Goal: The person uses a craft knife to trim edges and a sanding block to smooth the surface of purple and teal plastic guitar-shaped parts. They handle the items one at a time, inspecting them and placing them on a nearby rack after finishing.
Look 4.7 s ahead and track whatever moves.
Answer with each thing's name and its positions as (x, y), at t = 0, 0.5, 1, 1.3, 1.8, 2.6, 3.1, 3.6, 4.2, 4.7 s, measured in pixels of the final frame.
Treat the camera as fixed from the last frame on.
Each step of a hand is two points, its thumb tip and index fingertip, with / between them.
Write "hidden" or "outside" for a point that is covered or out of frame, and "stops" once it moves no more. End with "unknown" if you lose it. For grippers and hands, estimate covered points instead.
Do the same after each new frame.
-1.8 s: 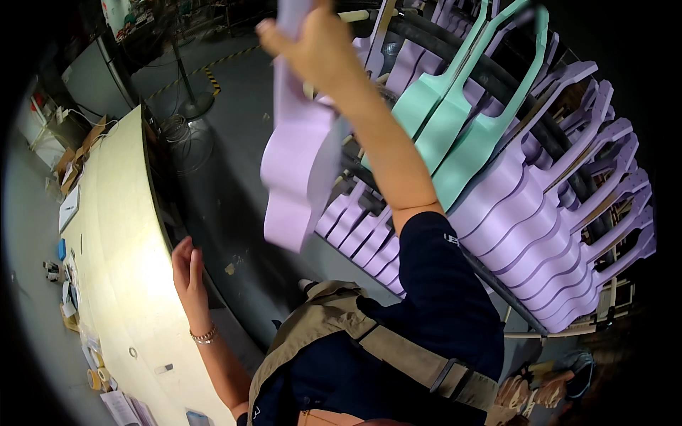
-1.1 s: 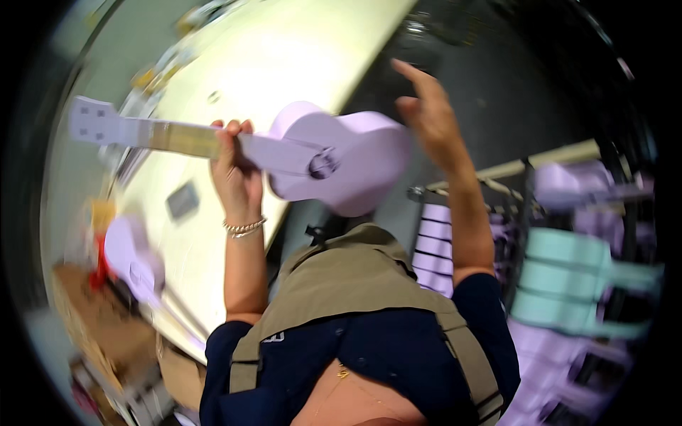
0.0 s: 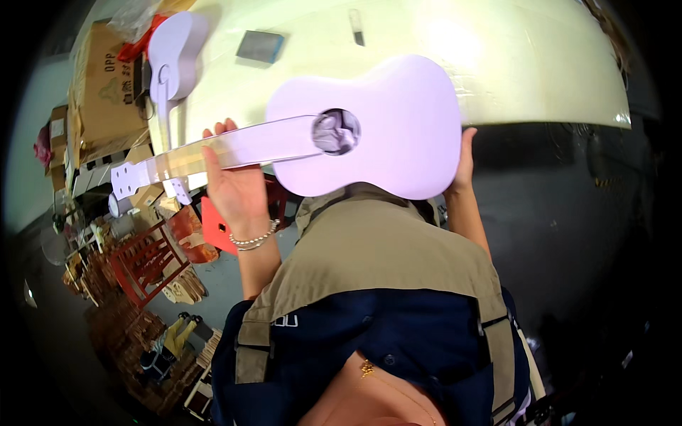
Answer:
purple ukulele body with neck: (279, 141) (260, 130) (298, 128) (323, 141) (255, 161) (256, 201) (241, 185) (260, 131) (292, 78) (234, 123)
left hand: (200, 150)/(206, 130) (198, 138)/(208, 121) (229, 143)/(222, 111) (241, 210)/(231, 130) (189, 189)/(176, 172) (230, 205)/(238, 190) (187, 187)/(190, 176) (200, 133)/(193, 99) (259, 72)/(263, 39) (191, 122)/(209, 107)
right hand: (473, 129)/(433, 116) (477, 117)/(427, 107) (476, 127)/(442, 114) (438, 133)/(444, 109) (401, 153)/(412, 113) (322, 205)/(291, 154) (372, 146)/(376, 71) (394, 118)/(414, 54) (405, 101)/(434, 60) (443, 110)/(406, 89)

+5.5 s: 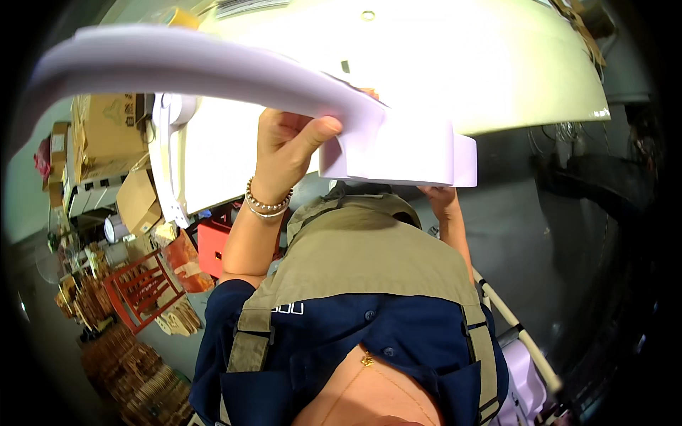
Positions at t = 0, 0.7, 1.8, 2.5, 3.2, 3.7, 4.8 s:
purple ukulele body with neck: (368, 130) (408, 123) (367, 111) (215, 90) (258, 85) (307, 78) (366, 117)
left hand: (338, 125)/(337, 93) (398, 106)/(412, 94) (296, 109)/(309, 66) (215, 50)/(204, 40) (268, 42)/(227, 31) (276, 10)/outside (309, 91)/(315, 76)
right hand: (418, 182)/(427, 160) (439, 205)/(457, 188) (477, 172)/(453, 164) (448, 134)/(407, 138) (354, 132)/(348, 75) (424, 86)/(453, 56) (448, 144)/(421, 134)

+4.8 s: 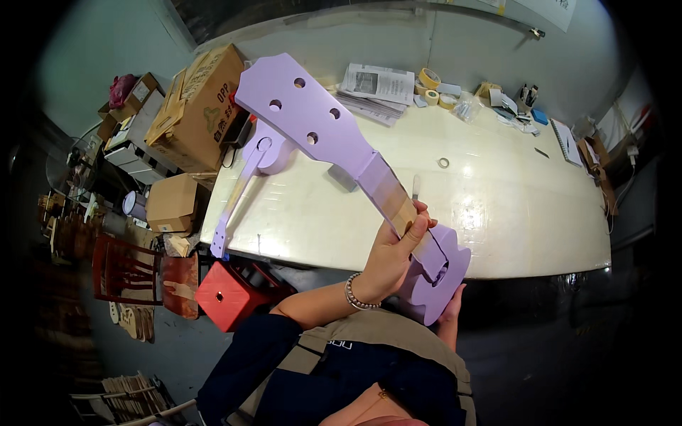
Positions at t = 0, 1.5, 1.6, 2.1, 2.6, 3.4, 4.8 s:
purple ukulele body with neck: (421, 243) (407, 198) (407, 197) (411, 196) (412, 205) (410, 208) (419, 211)
left hand: (422, 216)/(423, 207) (422, 132)/(417, 110) (418, 130)/(412, 111) (431, 148)/(421, 129) (440, 151)/(432, 102) (432, 156)/(430, 115) (439, 178)/(417, 149)
right hand: (466, 282)/(447, 269) (389, 207)/(412, 173) (390, 207)/(413, 173) (393, 208)/(417, 176) (397, 209)/(419, 178) (394, 212)/(416, 180) (401, 211)/(427, 177)

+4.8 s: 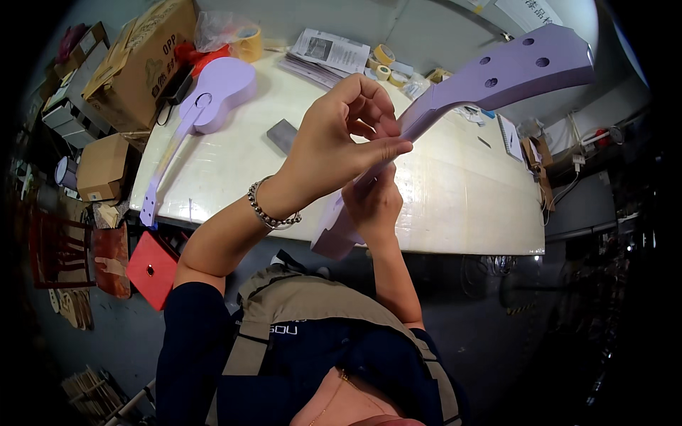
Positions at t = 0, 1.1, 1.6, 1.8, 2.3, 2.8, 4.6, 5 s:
purple ukulele body with neck: (368, 179) (384, 172) (378, 162) (358, 178) (362, 173) (365, 168) (428, 169) (430, 164)
thin purple strip of masking tape: hidden hidden hidden (411, 124) (391, 122) (350, 186) (118, 144) (175, 254)
left hand: (406, 145)/(386, 113) (399, 144)/(393, 107) (396, 128)/(384, 118) (393, 141)/(384, 133) (378, 137)/(383, 124) (346, 200)/(336, 193) (52, 240)/(49, 234) (178, 262)/(173, 260)
right hand: (348, 178)/(380, 146) (346, 173)/(383, 146) (344, 171)/(382, 144) (341, 173)/(380, 147) (346, 170)/(385, 142) (353, 161)/(393, 128) (445, 165)/(431, 151) (443, 144)/(451, 126)

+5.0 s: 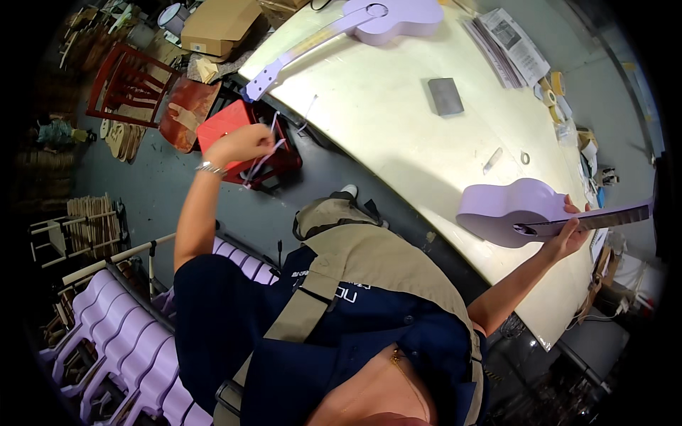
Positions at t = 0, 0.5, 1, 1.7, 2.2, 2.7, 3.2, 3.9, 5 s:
purple ukulele body with neck: (554, 222) (553, 216) (550, 190) (450, 189) (454, 198) stops
craft knife with pale handle: (492, 161) (492, 161) (492, 161) (490, 164) (489, 177) (501, 170) (501, 172) (501, 170) (493, 162)
thin purple strip of masking tape: (275, 144) (309, 112) (312, 108) (317, 102) stops
left hand: (270, 151)/(266, 147) (318, 105)/(314, 99) (346, 92)/(340, 94) (449, 163)/(441, 159) (459, 178)/(434, 163) (457, 182)/(438, 163) (459, 182)/(438, 162) (460, 182)/(439, 162) (463, 195)/(440, 159)
right hand: (576, 218)/(586, 205) (564, 199)/(589, 209) (565, 186)/(557, 174) (492, 171)/(489, 161) (483, 185)/(481, 178) (480, 191)/(475, 184) (482, 194)/(475, 184) (483, 193)/(476, 186) (492, 171)/(484, 163)

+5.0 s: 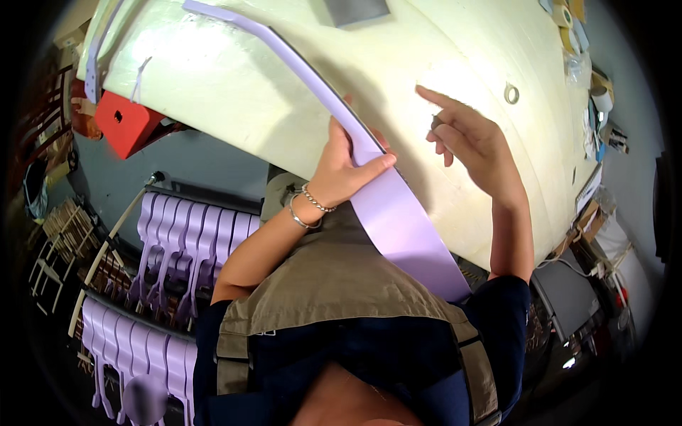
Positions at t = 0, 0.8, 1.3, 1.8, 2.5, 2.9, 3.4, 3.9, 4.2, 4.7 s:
purple ukulele body with neck: (373, 165) (378, 166) (375, 165) (375, 169) (374, 172) (373, 169) (373, 169) (378, 172) (378, 172) (383, 176)
craft knife with pale handle: (438, 122) (438, 117) (434, 109) (408, 116) (419, 135) (428, 155) (433, 168) (411, 31) (325, 7) (321, 3)
left hand: (386, 159)/(348, 95) (378, 136)/(356, 97) (382, 153)/(354, 95) (380, 155)/(357, 95) (346, 130)/(352, 96) (346, 130)/(351, 95) (355, 132)/(349, 95) (389, 153)/(357, 94) (382, 150)/(358, 98) (366, 138)/(361, 106)
right hand: (439, 130)/(423, 116) (437, 94)/(416, 87) (407, 112)/(401, 106) (386, 118)/(371, 110) (406, 135)/(392, 132) (416, 153)/(403, 149) (421, 164)/(410, 160) (375, 38)/(372, 28) (289, 26)/(288, 19) (287, 28)/(284, 21)

